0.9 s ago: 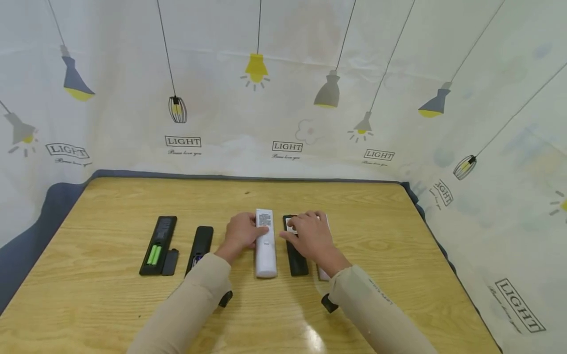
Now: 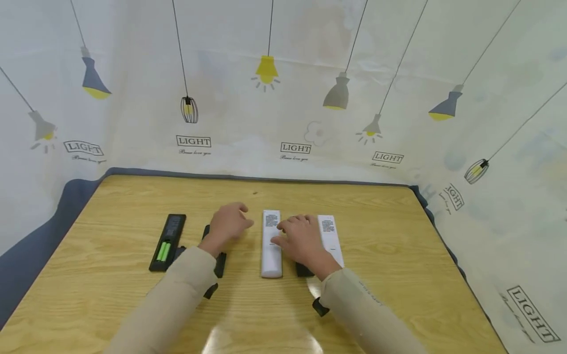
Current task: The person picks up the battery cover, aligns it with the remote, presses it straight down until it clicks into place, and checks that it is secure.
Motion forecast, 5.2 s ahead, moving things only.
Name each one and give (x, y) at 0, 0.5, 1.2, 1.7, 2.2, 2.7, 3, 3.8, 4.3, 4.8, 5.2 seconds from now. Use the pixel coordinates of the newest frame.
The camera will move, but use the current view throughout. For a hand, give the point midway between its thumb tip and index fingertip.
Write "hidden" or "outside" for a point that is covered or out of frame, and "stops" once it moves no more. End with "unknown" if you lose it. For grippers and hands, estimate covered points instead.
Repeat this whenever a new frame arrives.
rounded black remote control: (206, 239) (206, 239) (206, 252) (205, 253) (206, 252) (215, 239) (225, 236) (243, 236) stops
black battery cover: (221, 265) (221, 265) (219, 263) (220, 267) (222, 267) (232, 256) (238, 255) (261, 248) (255, 249) (244, 248) (244, 250)
left hand: (252, 214) (213, 213) (217, 225) (216, 229) (217, 228) (221, 214) (229, 210) (244, 210) stops
right hand: (276, 232) (242, 244) (223, 258) (224, 261) (224, 257) (235, 245) (240, 242) (262, 237) (258, 237) (248, 235) (247, 237)

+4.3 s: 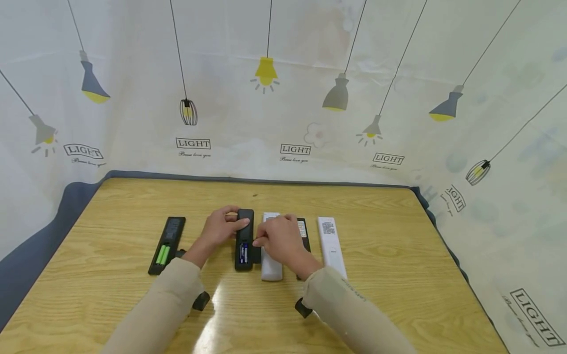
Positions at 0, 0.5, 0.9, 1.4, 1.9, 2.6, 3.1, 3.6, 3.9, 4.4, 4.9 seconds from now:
black battery cover: (255, 252) (244, 251) (244, 253) stops

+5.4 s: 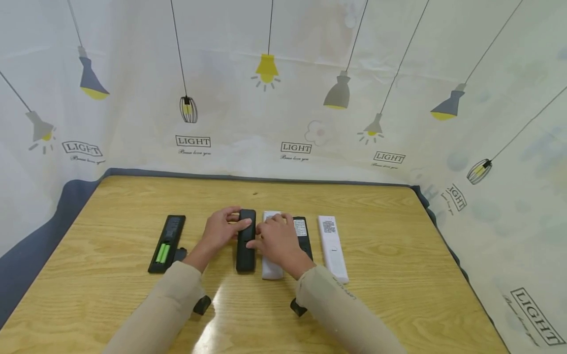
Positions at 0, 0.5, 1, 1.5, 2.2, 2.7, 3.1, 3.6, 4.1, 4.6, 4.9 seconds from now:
left hand: (249, 211) (251, 213) (252, 215) (251, 215) (197, 206) (175, 216) (178, 221) stops
right hand: (255, 237) (266, 231) (271, 231) (271, 231) (234, 242) (202, 250) (188, 253) (186, 254) (187, 256) (187, 255) (187, 249)

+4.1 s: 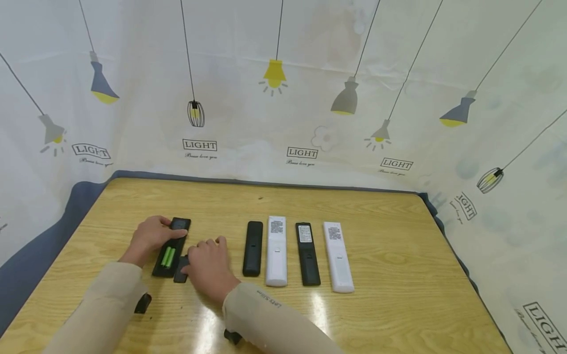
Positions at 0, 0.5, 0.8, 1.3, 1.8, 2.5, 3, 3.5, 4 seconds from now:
black remote with green batteries: (171, 248) (172, 247) (174, 246) (192, 237) (216, 238) (225, 237) stops
black battery cover: (181, 269) (184, 270) (187, 267) (211, 254) (241, 247) (233, 247) (224, 249) stops
left hand: (184, 226) (184, 227) (186, 227) (199, 215) (223, 215) (230, 213) stops
right hand: (192, 260) (191, 260) (192, 253) (214, 241) (243, 233) (238, 234) (228, 234) (228, 239) (228, 239)

